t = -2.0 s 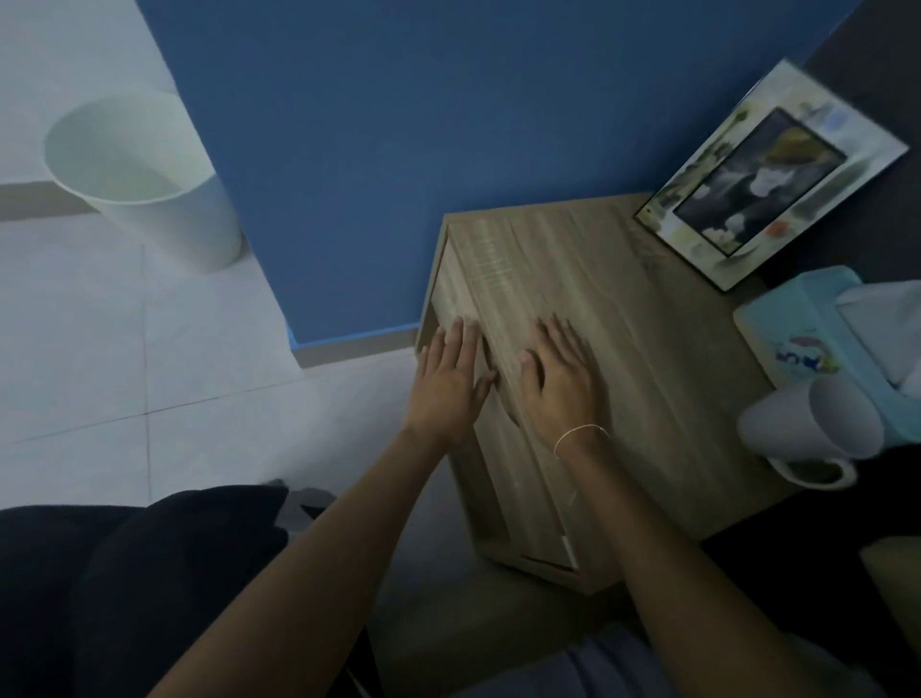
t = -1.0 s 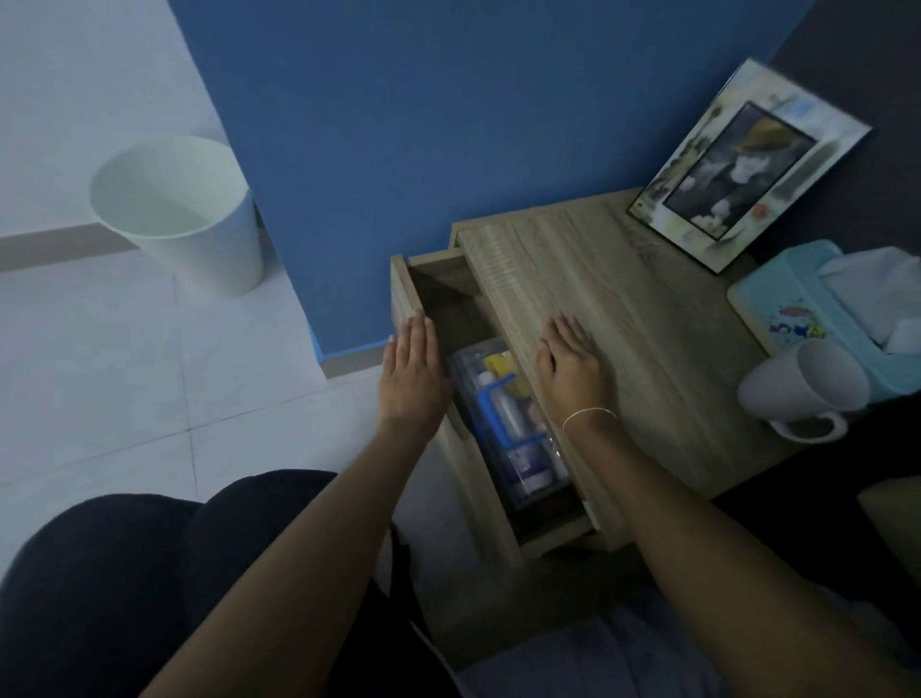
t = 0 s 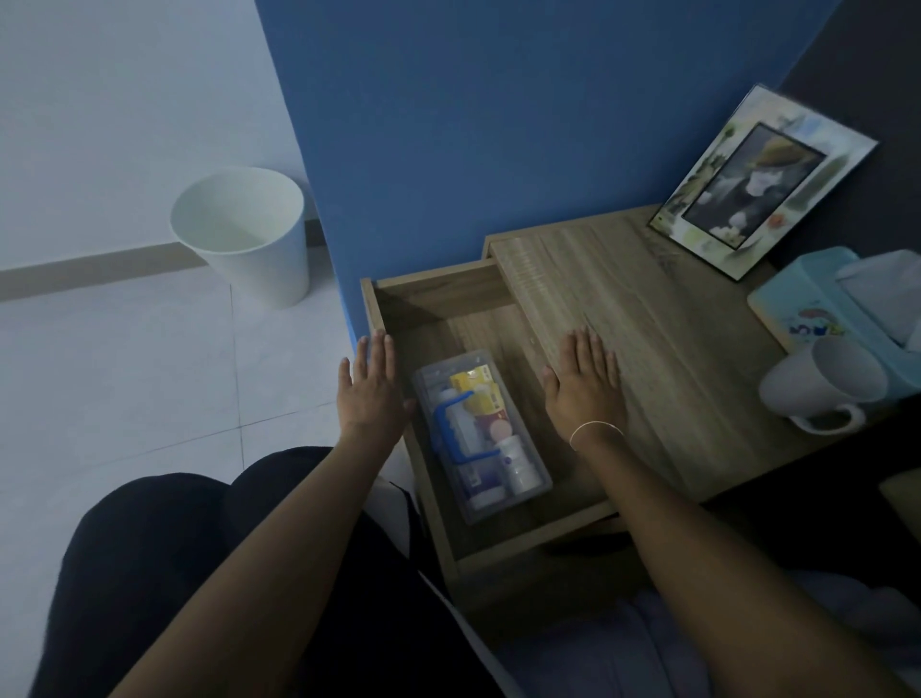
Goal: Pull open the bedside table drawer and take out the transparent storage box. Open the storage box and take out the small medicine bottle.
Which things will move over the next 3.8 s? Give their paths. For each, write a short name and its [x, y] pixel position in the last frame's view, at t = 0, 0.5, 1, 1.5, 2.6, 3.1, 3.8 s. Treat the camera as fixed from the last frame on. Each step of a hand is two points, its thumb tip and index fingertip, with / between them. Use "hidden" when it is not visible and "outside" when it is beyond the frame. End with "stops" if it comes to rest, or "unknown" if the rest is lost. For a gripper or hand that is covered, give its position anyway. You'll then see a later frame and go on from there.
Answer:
clear storage box with blue handle: [479, 435] [479, 435] [476, 416] [470, 399] [609, 303] [608, 268] [612, 251]
left hand: [415, 393]/[385, 332] [436, 369]/[416, 318] [491, 378]/[470, 348] [493, 341]/[461, 326] [577, 270]/[562, 223] [576, 281]/[570, 236] [584, 261]/[577, 207]
right hand: [551, 367]/[573, 333] [520, 396]/[526, 370] [444, 479]/[500, 403] [438, 460]/[497, 372] [590, 354]/[639, 277] [606, 319]/[645, 270] [616, 293]/[646, 243]

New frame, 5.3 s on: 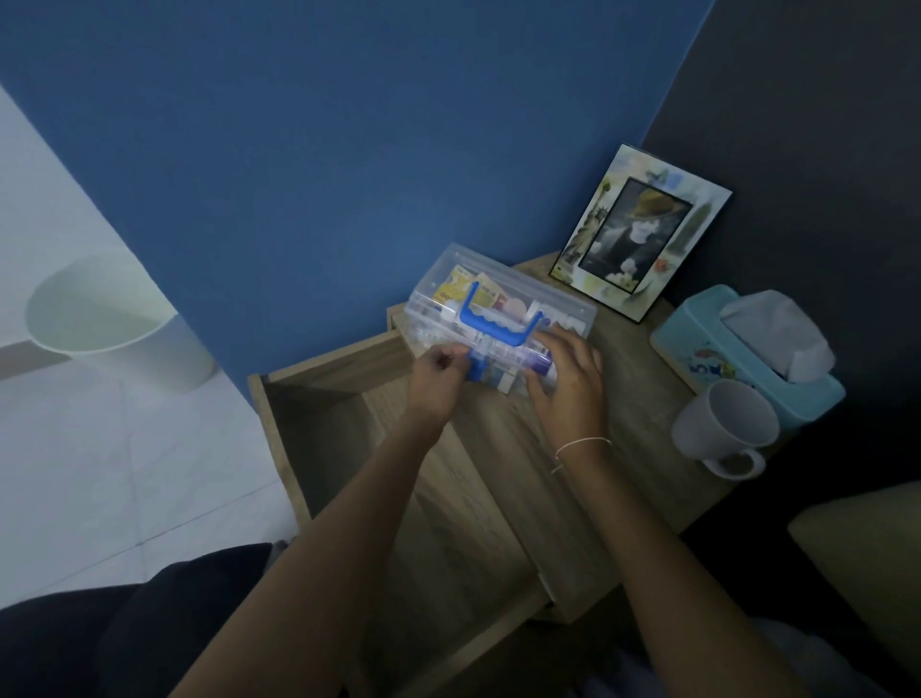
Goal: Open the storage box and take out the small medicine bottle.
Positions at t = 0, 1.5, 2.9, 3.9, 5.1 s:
clear storage box with blue handle: [499, 319] [507, 327] [505, 343] stops
round pink cap: [514, 308] [514, 308] [514, 308] hidden [507, 541]
left hand: [467, 359]/[468, 356] [454, 358]/[440, 323] [468, 416]/[464, 375] [523, 313]/[524, 307] [509, 529]/[509, 489]
right hand: [528, 372]/[537, 333] [579, 273]/[651, 210] [548, 457]/[565, 431] [519, 473]/[524, 448] [512, 467]/[478, 532]

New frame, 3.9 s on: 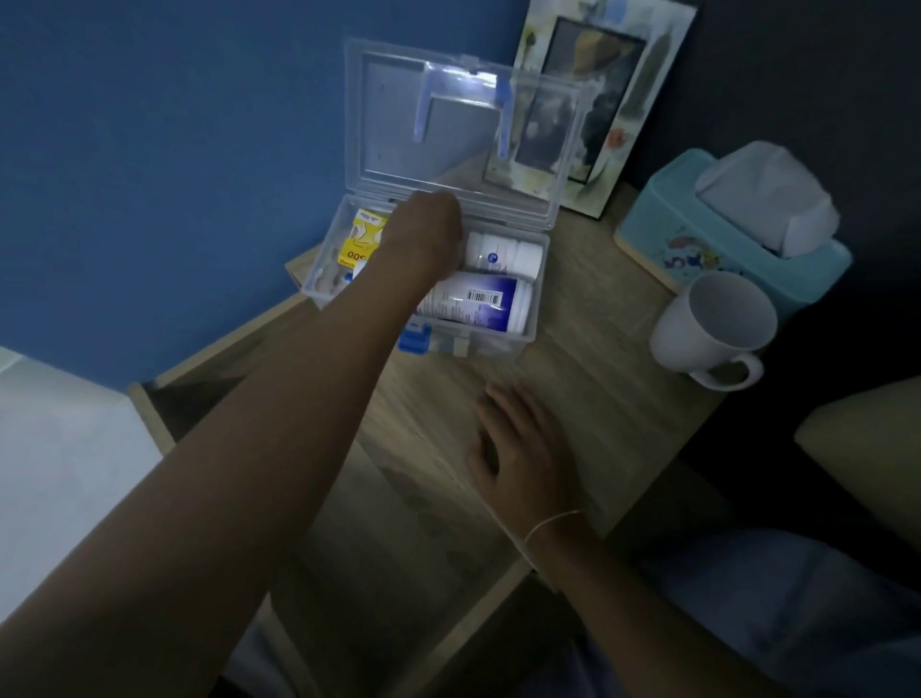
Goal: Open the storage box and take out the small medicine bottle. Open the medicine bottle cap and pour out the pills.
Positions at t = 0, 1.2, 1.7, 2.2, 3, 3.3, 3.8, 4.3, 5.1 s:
small clear medicine jar: hidden [432, 522] [445, 583] [433, 589] [489, 522] [537, 498] [553, 473] [542, 472] [546, 486]
round pink cap: hidden [431, 495] [444, 539] [433, 539] [485, 487] [449, 427] [494, 448] [501, 440] [500, 452]
left hand: [449, 237]/[451, 228] [445, 544]/[437, 491] [468, 607]/[431, 542] [472, 600]/[431, 515] [509, 533]/[487, 481] [479, 459]/[457, 407] [503, 461]/[500, 432] [509, 453]/[498, 415] [495, 466]/[487, 423]
right hand: [477, 434]/[480, 402] [441, 457]/[413, 545] [446, 518]/[424, 611] [439, 507]/[390, 631] [491, 491]/[469, 583] [545, 514]/[502, 489] [531, 491]/[551, 468] [535, 487]/[541, 463] [530, 477]/[569, 431]

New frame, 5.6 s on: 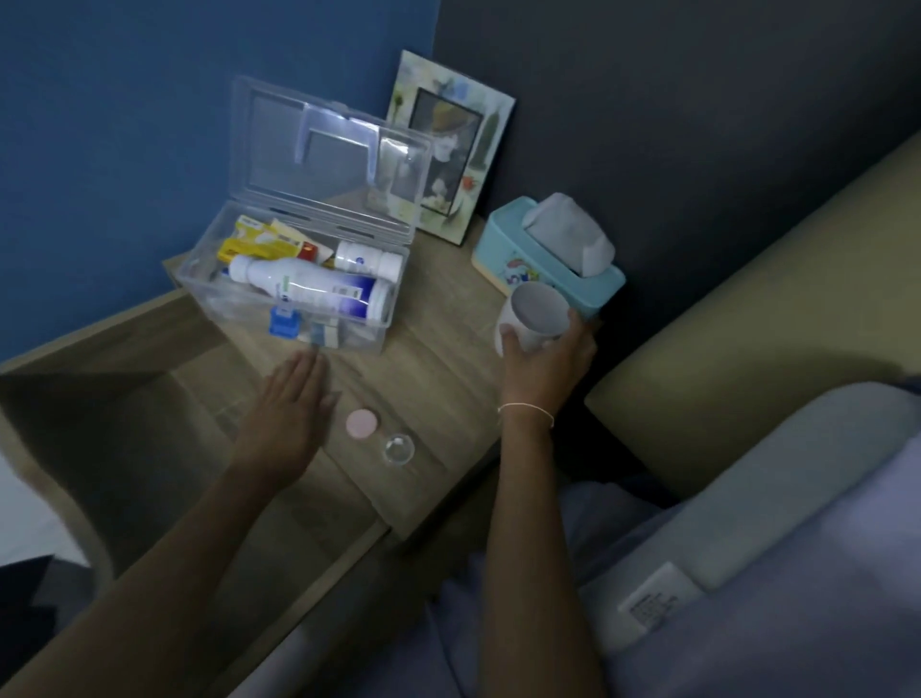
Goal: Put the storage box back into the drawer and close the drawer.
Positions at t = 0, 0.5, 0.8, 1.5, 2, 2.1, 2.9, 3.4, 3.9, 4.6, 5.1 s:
white mug: [532, 319] [535, 323] [479, 332] [423, 376] [423, 379] [418, 377] [394, 383] stops
left hand: [335, 393]/[319, 359] [333, 396]/[319, 357] [334, 394]/[318, 355] [330, 394]/[318, 354] [326, 398]/[315, 373] [323, 396]/[313, 367] [205, 262]/[187, 249] [186, 252]/[206, 247] [131, 216]/[180, 233] [233, 274]/[244, 232] [281, 349]/[253, 261]
right hand: [503, 330]/[568, 308] [510, 334]/[512, 342] [470, 339]/[474, 339] [449, 381]/[434, 409] [443, 382]/[466, 388] [448, 377]/[472, 375] [383, 173]/[421, 145] [394, 193]/[395, 161] [364, 313]/[354, 249] [337, 289]/[347, 256] [320, 305]/[334, 250]

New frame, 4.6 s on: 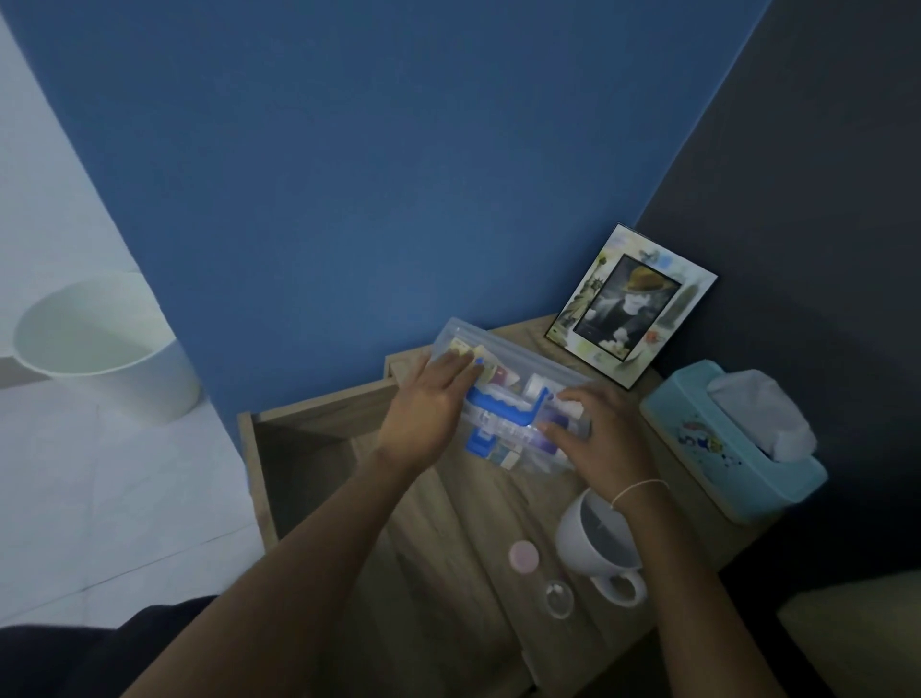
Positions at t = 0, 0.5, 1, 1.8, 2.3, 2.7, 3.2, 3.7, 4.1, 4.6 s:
clear storage box with blue handle: [508, 400] [502, 399] [502, 399] [505, 405] [499, 409] [433, 398] [370, 513] [374, 531] [370, 537] [351, 548]
left hand: [461, 392]/[476, 359] [473, 461]/[474, 382] [478, 426]/[475, 377] [456, 367]/[433, 331] [458, 362]/[431, 336] [383, 334]/[351, 285] [339, 457]/[322, 410] [358, 506]/[341, 443] [363, 507]/[351, 442] [359, 522]/[355, 466]
right hand: [542, 425]/[554, 397] [520, 434]/[541, 386] [519, 432]/[542, 385] [563, 384]/[584, 368] [537, 392]/[568, 392] [448, 433]/[509, 392] [365, 586]/[457, 502] [350, 606]/[428, 534] [351, 595]/[418, 536] [360, 598]/[400, 546]

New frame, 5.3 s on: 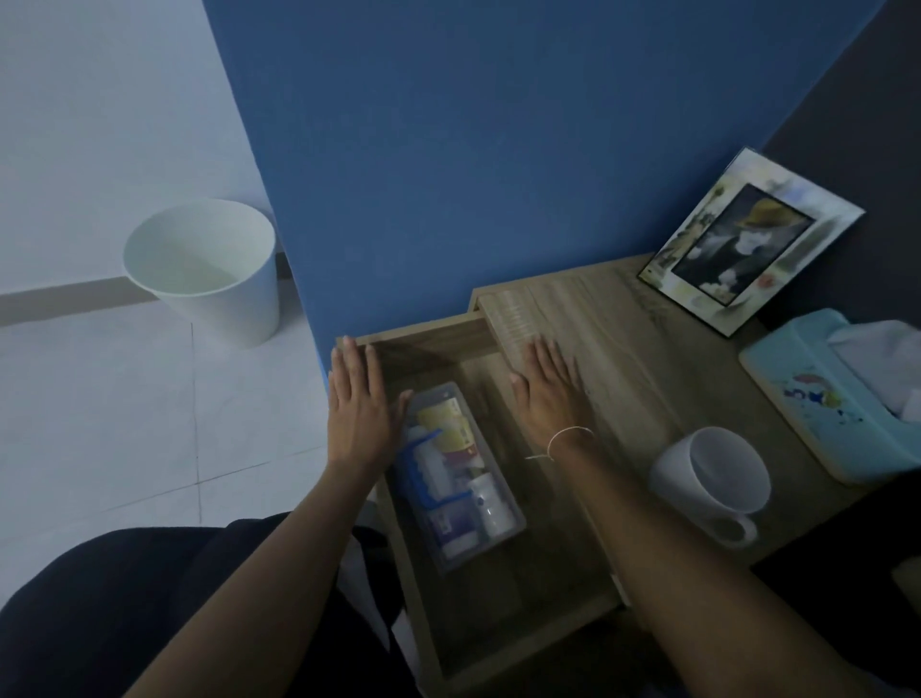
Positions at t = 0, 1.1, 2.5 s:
wooden drawer: [475, 489] [503, 477] [502, 428]
left hand: [406, 392]/[366, 353] [458, 408]/[441, 360] [475, 382]/[500, 326]

